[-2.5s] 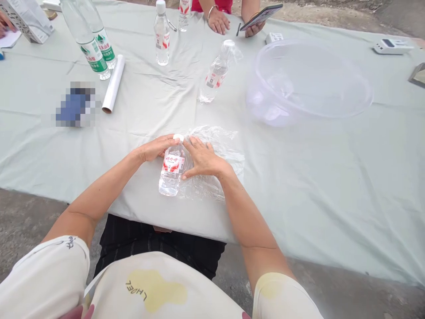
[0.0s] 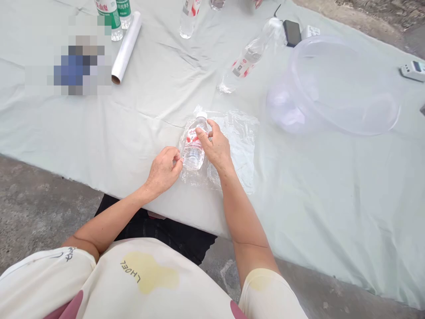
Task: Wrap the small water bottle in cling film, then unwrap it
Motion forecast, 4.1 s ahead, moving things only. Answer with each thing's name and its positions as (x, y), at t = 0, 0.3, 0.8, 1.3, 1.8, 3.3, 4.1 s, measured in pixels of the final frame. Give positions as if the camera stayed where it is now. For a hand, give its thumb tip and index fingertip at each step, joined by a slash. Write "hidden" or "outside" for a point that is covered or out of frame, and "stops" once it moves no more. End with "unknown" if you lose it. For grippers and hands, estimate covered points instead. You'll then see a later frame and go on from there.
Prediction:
small water bottle with red and white label: (195, 142) (196, 142) (207, 145) (206, 142) (211, 143) (251, 152) (254, 149)
sheet of clear cling film: (218, 151) (220, 151) (223, 158) (227, 152) (228, 155) (252, 150) (258, 146)
left hand: (181, 160)/(178, 164) (196, 167)/(193, 163) (201, 169)/(207, 167) (203, 168)/(208, 167) (203, 169)/(210, 166) (287, 221)/(283, 213) (253, 177)/(256, 146)
right hand: (197, 127)/(206, 120) (197, 128)/(208, 119) (195, 124)/(187, 128) (233, 87)/(219, 93) (222, 118)/(220, 120) (308, 156)/(293, 155) (262, 154)/(268, 139)

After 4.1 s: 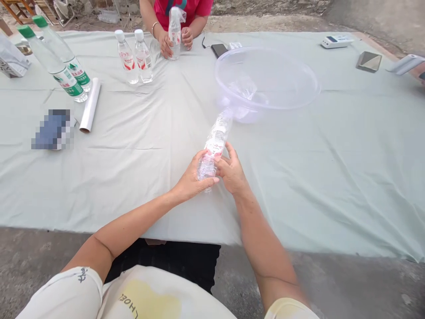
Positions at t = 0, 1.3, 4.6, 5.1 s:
small water bottle with red and white label: (214, 152) (189, 86) (184, 85) (184, 85)
sheet of clear cling film: (215, 149) (185, 90) (186, 75) (186, 75)
left hand: (215, 178)/(209, 150) (190, 173)/(197, 170) (193, 173)/(196, 169) (194, 175)/(198, 172)
right hand: (214, 156)/(222, 140) (178, 76)/(189, 76) unknown

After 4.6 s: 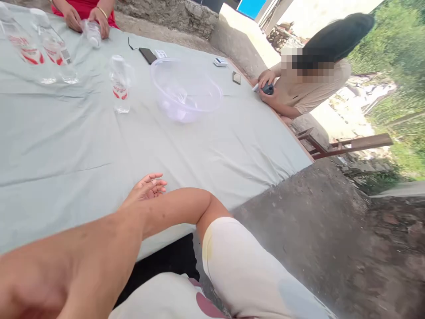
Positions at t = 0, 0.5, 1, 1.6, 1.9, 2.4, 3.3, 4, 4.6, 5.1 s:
sheet of clear cling film: (178, 99) (178, 99) (169, 88) (139, 170) (151, 168) (148, 174) (141, 180) (138, 179) (148, 170) (155, 176)
left hand: (155, 180)/(156, 175) (157, 182)/(158, 177) (147, 175)/(155, 175) (128, 170)/(121, 169) (142, 177)/(137, 172) (131, 173)/(123, 176) (143, 177)/(128, 182) (126, 165)/(124, 165) (99, 168)/(95, 174) (119, 171)/(116, 160)

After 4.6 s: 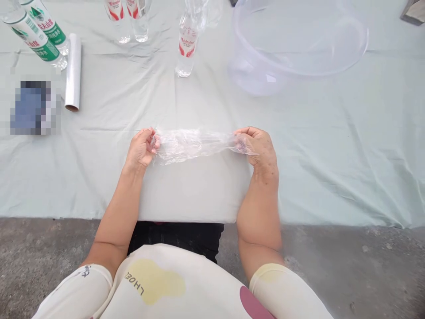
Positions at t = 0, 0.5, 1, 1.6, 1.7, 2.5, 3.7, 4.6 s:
small water bottle with red and white label: (162, 2) (162, 2) (162, 2) (162, 2) (162, 2) (162, 2) (147, 122) (172, 152)
sheet of clear cling film: (198, 144) (203, 154) (198, 154) (196, 148) (194, 150) (197, 153) (195, 150) (200, 150)
left hand: (154, 129)/(150, 135) (171, 137)/(170, 125) (156, 122)/(157, 128) (158, 126)/(161, 129) (157, 126)/(159, 129) (156, 31)/(151, 22) (137, 104)/(151, 117) (179, 145)/(173, 156)
right hand: (239, 140)/(235, 136) (242, 144)/(237, 139) (244, 146)/(239, 144) (170, 159)/(167, 139) (164, 167)/(162, 131) (160, 174)/(159, 134) (160, 171)/(161, 129) (176, 131)/(169, 121)

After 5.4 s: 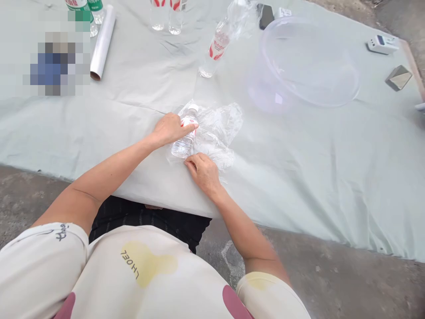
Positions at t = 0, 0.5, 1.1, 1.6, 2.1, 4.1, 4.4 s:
small water bottle with red and white label: (186, 133) (186, 134) (191, 133) (213, 140) (239, 149) (193, 102) (189, 107)
sheet of clear cling film: (207, 137) (203, 141) (207, 146) (214, 144) (237, 156) (195, 108) (191, 110)
left hand: (198, 127)/(175, 128) (176, 120)/(171, 122) (193, 155)/(189, 145) (223, 181)/(222, 167) (235, 161)/(226, 157) (180, 118)/(178, 94) (182, 120)/(179, 90)
right hand: (186, 162)/(186, 165) (198, 162)/(196, 166) (194, 118)/(196, 128) (210, 124)/(214, 123) (253, 144)/(258, 132) (185, 49)/(191, 71) (181, 59)/(187, 78)

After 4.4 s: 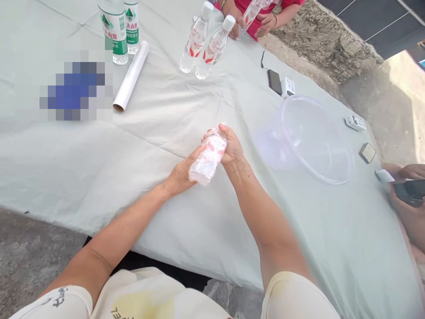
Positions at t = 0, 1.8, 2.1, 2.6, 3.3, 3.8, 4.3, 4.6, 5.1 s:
small water bottle with red and white label: (209, 157) (243, 94) stops
sheet of clear cling film: (209, 157) (247, 94) stops
sheet of clear cling film: hidden (330, 143) (262, 190) (218, 186) (231, 205) (231, 212) (233, 198) (234, 206) (223, 201)
left hand: (205, 176)/(206, 146) (194, 164)/(197, 163) (210, 171)/(211, 169) (206, 168)/(198, 169) (216, 177)/(209, 180) (214, 176)/(204, 178) (194, 165)/(190, 167) (196, 167)/(192, 169) (198, 175)/(194, 166)
right hand: (216, 120)/(215, 134) (319, 125)/(308, 134) (242, 187)/(229, 180) (216, 204)/(207, 201) (237, 190)/(233, 190) (237, 194)/(237, 191) (264, 194)/(267, 194) (256, 215)/(250, 218) (215, 173)/(211, 159)

